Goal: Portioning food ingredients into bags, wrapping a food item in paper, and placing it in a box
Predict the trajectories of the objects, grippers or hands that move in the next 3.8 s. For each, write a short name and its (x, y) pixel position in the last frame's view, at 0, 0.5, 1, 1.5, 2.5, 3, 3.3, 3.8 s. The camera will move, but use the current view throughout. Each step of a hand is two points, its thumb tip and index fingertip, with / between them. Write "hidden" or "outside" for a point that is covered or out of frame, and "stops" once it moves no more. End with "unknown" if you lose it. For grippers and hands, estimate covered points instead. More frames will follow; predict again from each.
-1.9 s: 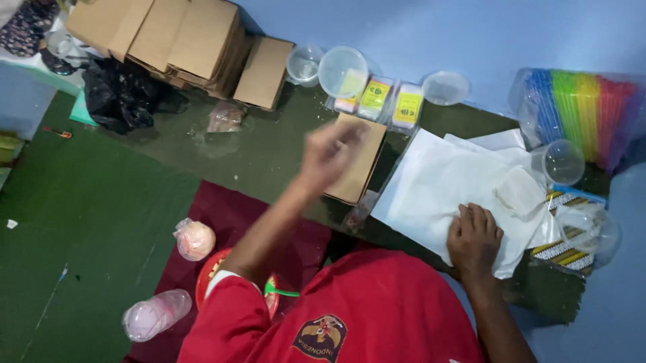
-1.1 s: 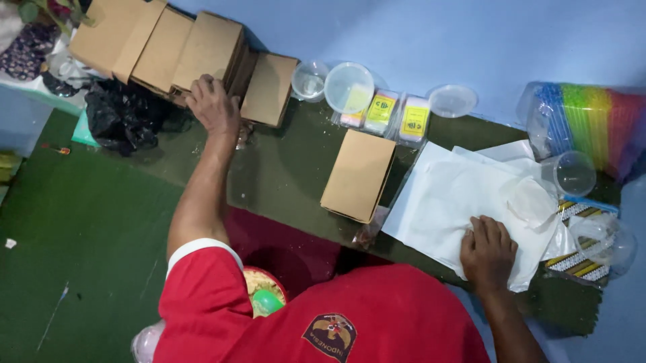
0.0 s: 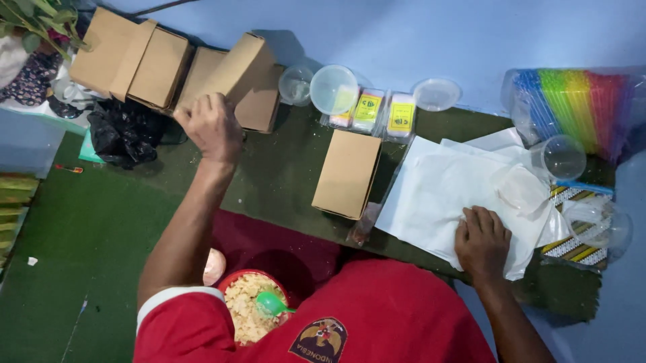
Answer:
brown cardboard food box: (235, 73) (360, 102) (487, 209) (456, 208) (465, 212) (466, 221) (477, 232) (483, 241)
left hand: (226, 101)/(221, 107) (322, 138)/(323, 139) (426, 210)/(433, 204) (414, 234)/(408, 222) (446, 237)/(426, 195) (427, 239)/(423, 207) (421, 242)/(425, 214) (430, 247)/(430, 217)
right hand: (465, 219)/(465, 209) (464, 218)/(467, 208) (502, 239)/(507, 228) (479, 222)/(491, 205) (437, 252)/(453, 243) (455, 238)/(489, 218) (473, 240)/(504, 212) (465, 251)/(494, 228)

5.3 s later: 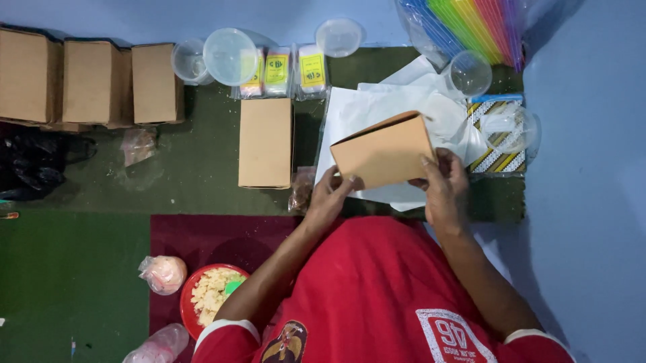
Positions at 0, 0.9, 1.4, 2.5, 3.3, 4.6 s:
brown cardboard food box: (384, 152) (370, 160) (371, 160) (371, 148) (351, 158) (352, 138)
left hand: (356, 174)/(341, 165) (353, 175)/(337, 168) (361, 182)/(355, 177) (345, 167)/(363, 157) (288, 165)/(300, 157) (372, 180)/(371, 178)
right hand: (423, 157)/(437, 152) (399, 162)/(405, 153) (388, 160)/(397, 158) (388, 182)/(389, 159) (408, 176)/(401, 169) (389, 169)/(411, 146)

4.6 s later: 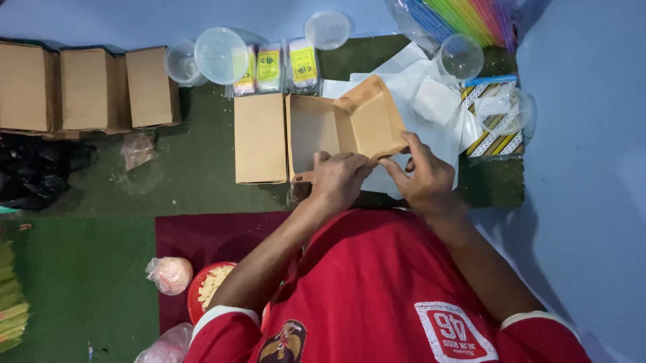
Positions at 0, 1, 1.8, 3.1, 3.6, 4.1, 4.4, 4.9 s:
left hand: (368, 171)/(367, 169) (378, 161)/(378, 159) (385, 162)/(384, 152) (384, 157)/(384, 146) (382, 156)/(382, 146) (385, 154)/(387, 146) (371, 148)/(370, 139) (333, 171)/(333, 166)
right hand: (384, 157)/(403, 133) (388, 155)/(390, 142) (385, 154)/(385, 140) (398, 142)/(388, 133) (400, 137)/(390, 126) (396, 142)/(391, 138) (403, 152)/(403, 152) (387, 157)/(396, 164)

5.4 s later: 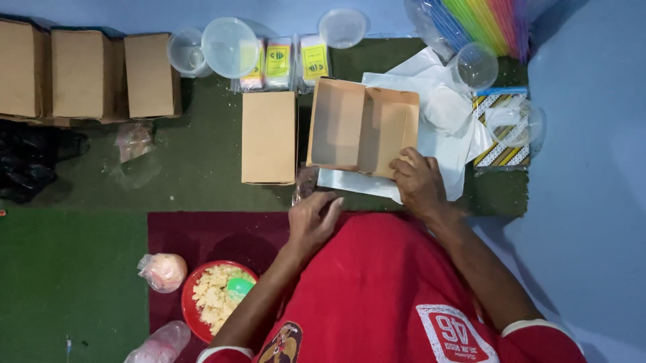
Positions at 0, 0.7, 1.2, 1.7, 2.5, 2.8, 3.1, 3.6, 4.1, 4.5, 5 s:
white paper-wrapped food packet: (447, 109) (447, 109) (447, 109) (447, 105) (435, 105) (433, 107) (435, 106) (443, 117) (387, 123) (389, 125) (388, 120)
left hand: (342, 201)/(338, 197) (327, 168)/(322, 171) (326, 169)/(328, 176) (312, 168)/(328, 176) (317, 167)/(328, 176) (317, 165)/(325, 176) (320, 166)/(327, 177) (324, 165)/(328, 177) (331, 168)/(335, 176) (332, 169)/(336, 176) (335, 176)/(339, 179)
right hand: (401, 175)/(398, 180) (377, 193)/(388, 178) (444, 121)/(473, 109) (441, 110)/(482, 98) (424, 119)/(454, 95) (424, 120)/(448, 107) (429, 120)/(452, 99) (445, 115)/(463, 105) (386, 126)/(402, 113) (380, 148)/(392, 126) (381, 139)/(386, 129)

